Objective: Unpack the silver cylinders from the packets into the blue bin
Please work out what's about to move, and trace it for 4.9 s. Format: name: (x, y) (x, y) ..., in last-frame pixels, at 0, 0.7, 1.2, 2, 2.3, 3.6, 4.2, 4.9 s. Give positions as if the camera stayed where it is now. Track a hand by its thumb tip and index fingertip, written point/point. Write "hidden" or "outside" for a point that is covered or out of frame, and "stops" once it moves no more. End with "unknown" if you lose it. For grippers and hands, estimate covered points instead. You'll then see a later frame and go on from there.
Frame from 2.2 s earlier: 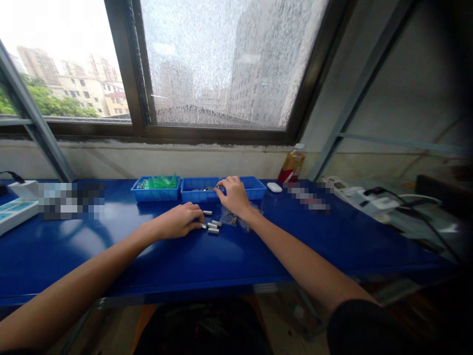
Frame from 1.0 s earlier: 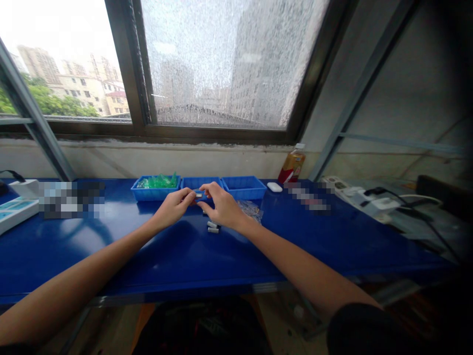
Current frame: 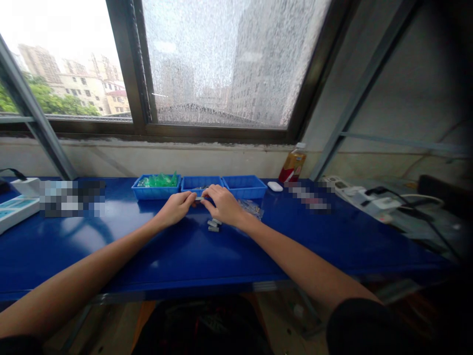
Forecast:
silver cylinder: (198, 198) (199, 193) (206, 191) hidden hidden hidden hidden hidden
silver cylinder: (212, 224) (212, 224) (212, 224) (201, 203) (200, 200) (209, 188) hidden hidden
silver cylinder: (214, 229) (214, 229) (214, 229) (214, 229) (214, 229) (204, 204) (202, 197) (218, 186)
left hand: (196, 194)/(197, 203) (200, 196)/(199, 190) (205, 209)/(206, 210) (200, 202)/(200, 208) (198, 195)/(197, 207) (202, 202)/(201, 211) (203, 200)/(203, 199) (214, 224)/(213, 222)
right hand: (202, 201)/(203, 200) (203, 195)/(204, 198) (208, 191)/(210, 194) (213, 192)/(211, 188) (204, 204)/(202, 201) (210, 197)/(211, 193) (205, 198)/(206, 203) (219, 186)/(221, 187)

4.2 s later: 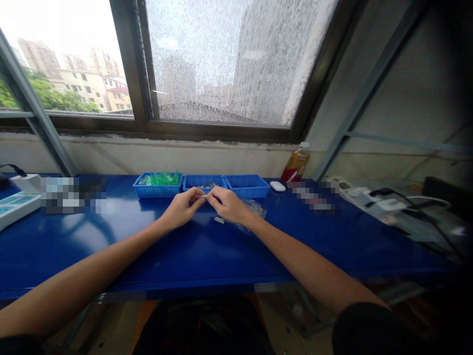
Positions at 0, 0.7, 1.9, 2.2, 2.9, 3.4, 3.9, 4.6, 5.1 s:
silver cylinder: (205, 196) (220, 185) hidden hidden hidden hidden hidden hidden hidden
silver cylinder: (220, 220) (217, 222) (204, 197) (206, 189) hidden hidden hidden hidden hidden
pile of clear plastic packets: (249, 212) (249, 212) (249, 212) (249, 212) (232, 214) (222, 220) stops
small clear plastic packet: hidden hidden hidden hidden hidden hidden (207, 200) (206, 189) (196, 193)
left hand: (205, 200)/(205, 198) (217, 224)/(216, 221) (200, 196)/(200, 203) (203, 197)/(203, 207) (209, 210)/(209, 212) (204, 203)/(204, 209) (204, 195)/(204, 205) (201, 194)/(203, 194) (194, 184)/(197, 193)
right hand: (208, 197)/(208, 202) (221, 185)/(224, 187) (204, 204)/(204, 198) (207, 191)/(209, 192) (223, 218)/(226, 206) (210, 210)/(209, 203) (214, 194)/(212, 197) (209, 186)/(202, 192) (206, 198)/(197, 192)

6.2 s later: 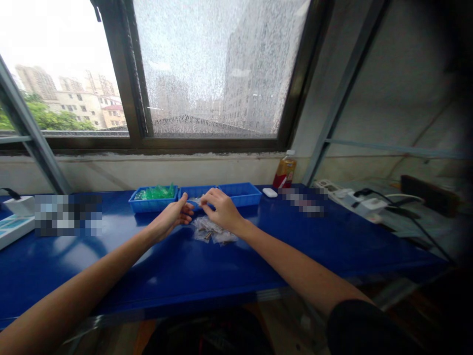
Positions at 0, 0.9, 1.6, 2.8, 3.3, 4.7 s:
small clear plastic packet: (196, 204) (240, 179) hidden hidden hidden hidden
small clear plastic packet: hidden hidden (199, 219) (203, 205) (195, 206) hidden
left hand: (191, 196)/(194, 208) (201, 225)/(201, 222) (196, 213)/(198, 213) (202, 214)/(203, 211) (194, 202)/(194, 207) (196, 218)/(198, 221)
right hand: (203, 205)/(202, 208) (235, 183)/(235, 180) (198, 215)/(202, 216) (202, 199)/(203, 205) (195, 214)/(193, 212) (207, 235)/(207, 229)

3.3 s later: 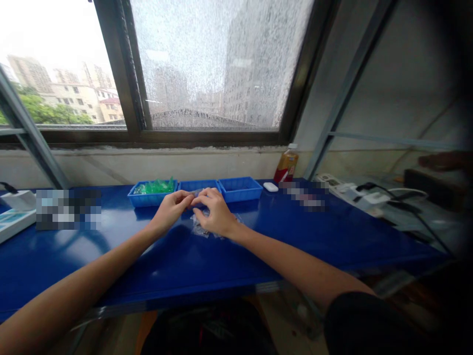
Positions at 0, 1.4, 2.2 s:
small clear plastic packet: hidden (200, 220) (196, 197)
left hand: (194, 197)/(194, 202) (196, 212)/(198, 215) (193, 196)/(190, 198)
right hand: (195, 208)/(193, 207) (207, 229)/(207, 223) (198, 203)/(200, 207)

